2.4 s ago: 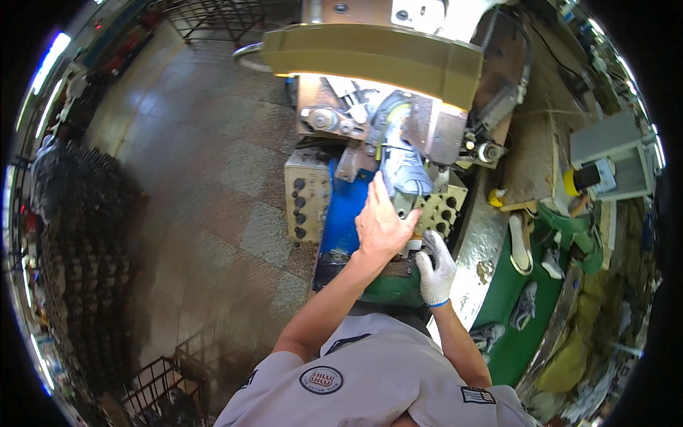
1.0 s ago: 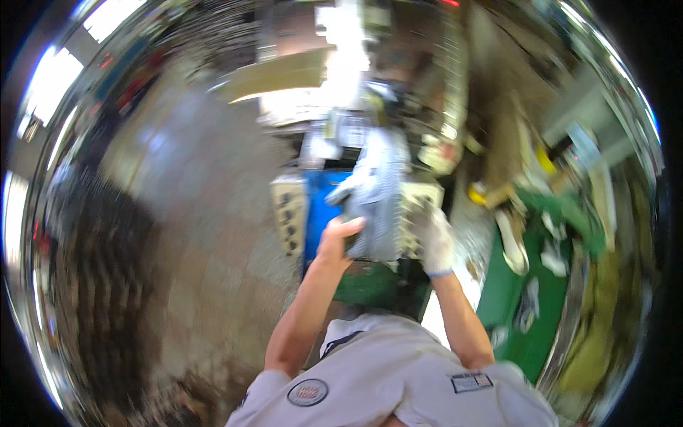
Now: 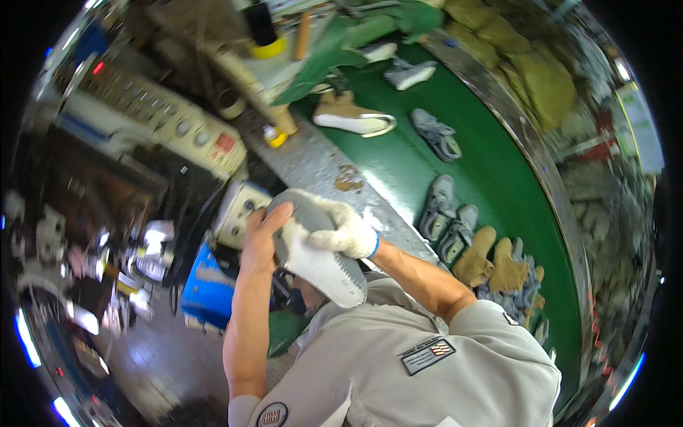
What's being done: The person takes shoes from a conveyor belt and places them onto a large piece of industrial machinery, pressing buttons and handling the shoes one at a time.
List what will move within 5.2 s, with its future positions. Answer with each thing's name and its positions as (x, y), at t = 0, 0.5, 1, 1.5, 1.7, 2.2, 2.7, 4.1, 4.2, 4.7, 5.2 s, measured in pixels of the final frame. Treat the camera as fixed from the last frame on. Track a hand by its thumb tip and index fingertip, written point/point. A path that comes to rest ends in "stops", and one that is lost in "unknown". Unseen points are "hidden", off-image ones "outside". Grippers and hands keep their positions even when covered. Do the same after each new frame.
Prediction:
grey mesh sneaker: (317, 248) (413, 181) (424, 155) (432, 162) stops
tan suede boot: (350, 115) (350, 115) (350, 115) (351, 120) (341, 126) (251, 252) (185, 294) (179, 289) (179, 289) (181, 287) (184, 295)
left hand: (284, 204)/(294, 203) (298, 210)/(301, 216) (295, 263)/(292, 264) (304, 282)/(300, 281) (302, 285)/(300, 284) (213, 247)/(217, 241) (171, 301)/(169, 296) (182, 291)/(185, 281) (185, 290)/(184, 282) (179, 295)/(196, 282) (176, 325)/(182, 311)
right hand: (313, 241)/(294, 196) (392, 162)/(397, 151) (386, 149)/(394, 148) (349, 115)/(349, 131) (349, 125)/(345, 129) (270, 235)/(261, 243) (186, 274)/(186, 270) (168, 269)/(170, 262) (169, 269)/(172, 263) (175, 272)/(186, 271) (241, 243)/(242, 241)

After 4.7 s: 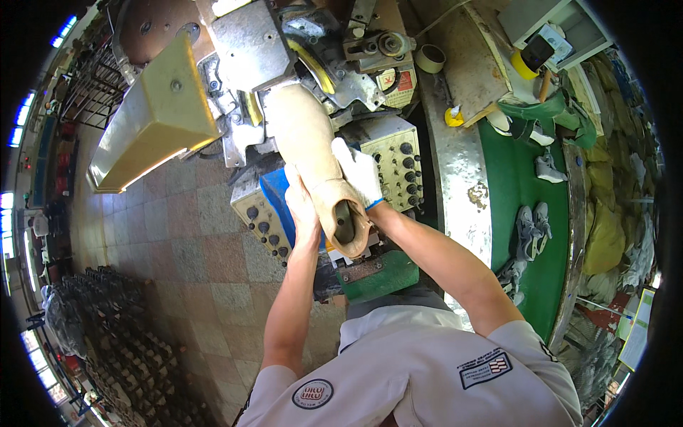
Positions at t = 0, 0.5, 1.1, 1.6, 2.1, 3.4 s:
tan suede boot: (315, 165) (312, 177) (303, 183) (292, 189) (339, 197) (515, 227)
left hand: (290, 171)/(316, 172) (277, 203)/(286, 192) (330, 208)/(292, 200) (310, 208)/(282, 197) (331, 232)/(305, 204) (457, 211)/(449, 198)
right hand: (335, 145)/(331, 154) (422, 179)/(408, 176) (476, 196)/(468, 196) (462, 181)/(455, 183) (439, 189)/(417, 187) (513, 204)/(514, 193)

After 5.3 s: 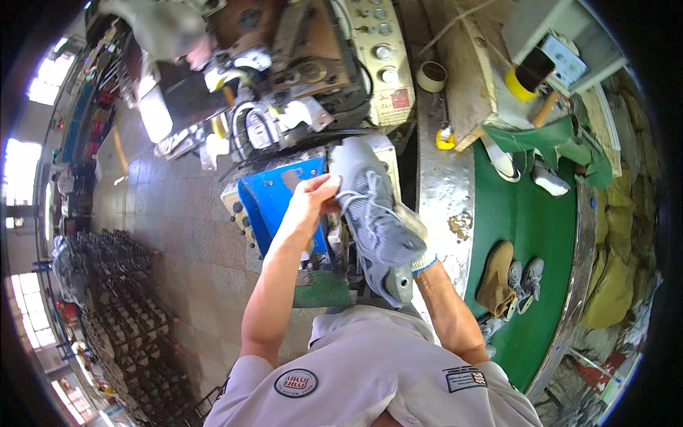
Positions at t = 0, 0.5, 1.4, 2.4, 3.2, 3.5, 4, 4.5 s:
grey mesh sneaker: (374, 219) (271, 175) (270, 172) (273, 194) (253, 185) (253, 190) (249, 179) (300, 221)
tan suede boot: (499, 158) (499, 158) (499, 158) (499, 158) (499, 158) (494, 165) (489, 157) (456, 231)
left hand: (333, 179)/(340, 178) (242, 168)/(238, 158) (250, 178)/(272, 175) (241, 204)/(249, 195) (277, 196)/(252, 183) (271, 208)/(242, 192) (264, 206)/(241, 192) (277, 211)/(275, 202)
right hand: (399, 209)/(382, 201) (284, 160)/(283, 148) (286, 163)/(283, 161) (346, 190)/(348, 183) (483, 183)/(471, 182) (493, 142)/(487, 145) (508, 163)/(501, 161) (476, 224)/(458, 211)

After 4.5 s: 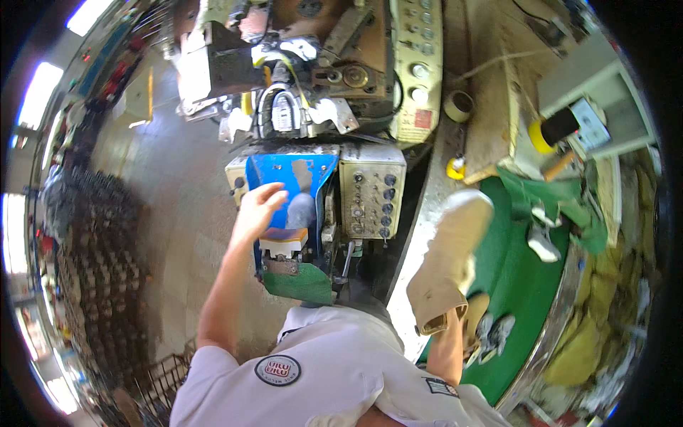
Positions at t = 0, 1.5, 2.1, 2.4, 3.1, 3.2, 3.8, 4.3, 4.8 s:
grey mesh sneaker: (300, 211) hidden hidden hidden hidden hidden hidden (298, 238) (293, 230)
tan suede boot: (448, 262) (257, 176) (248, 157) (257, 154) (262, 153) (263, 152) (270, 160) (272, 173) (272, 173)
left hand: (281, 196)/(280, 187) (249, 117)/(260, 129) (263, 153)/(260, 143) (269, 157)/(280, 150) (262, 155)/(291, 167) (261, 154)/(291, 165) (266, 156)/(292, 165) (299, 255)/(290, 244) (294, 255)/(286, 241)
right hand: (467, 259)/(453, 243) (314, 164)/(315, 161) (300, 139)/(298, 142) (299, 136)/(296, 139) (299, 145)/(310, 135) (299, 146)/(308, 138) (303, 151)/(310, 149) (396, 240)/(399, 234) (390, 237)/(394, 230)

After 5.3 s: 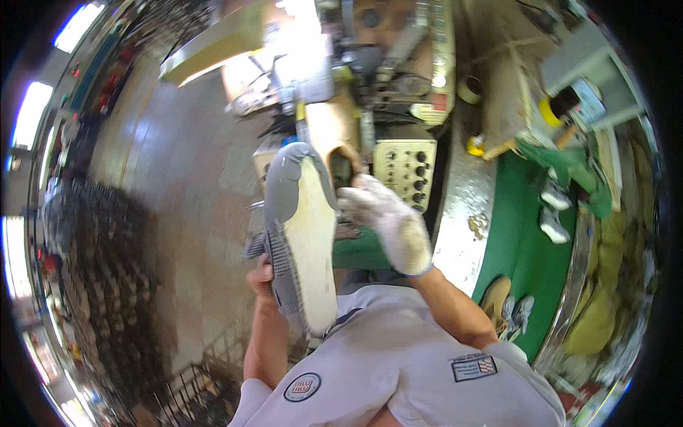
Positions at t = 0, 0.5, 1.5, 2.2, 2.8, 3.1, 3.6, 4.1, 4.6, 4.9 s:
grey mesh sneaker: (299, 237) (482, 239) (530, 290) stops
tan suede boot: (333, 139) (323, 122) (500, 244) (512, 261) (503, 268) stops
grey mesh sneaker: (553, 225) (553, 225) (553, 225) (553, 225) (550, 232) (549, 236) (496, 238) (403, 184) (341, 127) (333, 126)
left hand: (279, 254)/(288, 244) (327, 152)/(299, 136) (487, 241)/(493, 238) (387, 202)/(381, 192) (359, 223)/(356, 216) (398, 208)/(396, 202) (403, 206)/(400, 202) (364, 157)/(366, 152) (308, 127)/(298, 114) (316, 134)/(328, 131)
right hand: (402, 205)/(374, 182) (494, 221)/(480, 218) (544, 262)/(529, 237) (511, 247)/(517, 253) (545, 217)/(541, 241) (545, 232)/(542, 230) (509, 244)/(500, 229) (426, 178)/(410, 172) (364, 113)/(354, 109) (353, 116)/(347, 114)

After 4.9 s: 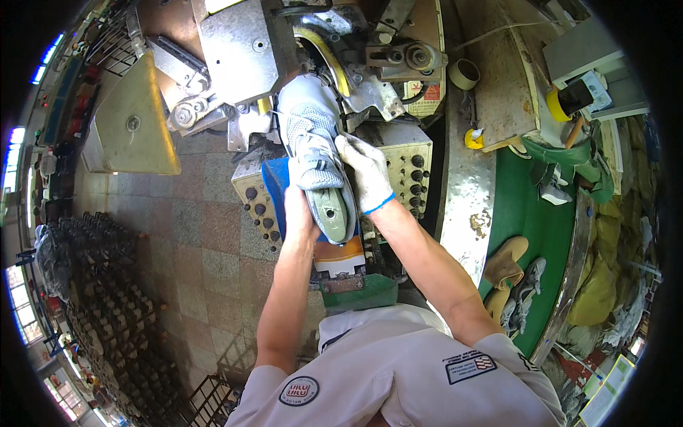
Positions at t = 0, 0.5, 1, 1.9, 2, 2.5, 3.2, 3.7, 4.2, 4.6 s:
left hand: (297, 164)/(310, 155) (303, 167)/(315, 161) (295, 164)/(316, 171) (311, 170)/(319, 163) (311, 167)/(320, 161) (290, 154)/(316, 167) (291, 157)/(314, 168) (296, 161)/(318, 172) (291, 166)/(299, 160) (351, 177)/(312, 157)
right hand: (340, 140)/(331, 135) (342, 142)/(333, 137) (343, 143)/(333, 141) (343, 148)/(334, 161) (344, 146)/(334, 158) (346, 144)/(330, 145) (345, 146)/(330, 153) (344, 145)/(335, 157) (372, 153)/(359, 156) (443, 211)/(430, 199)

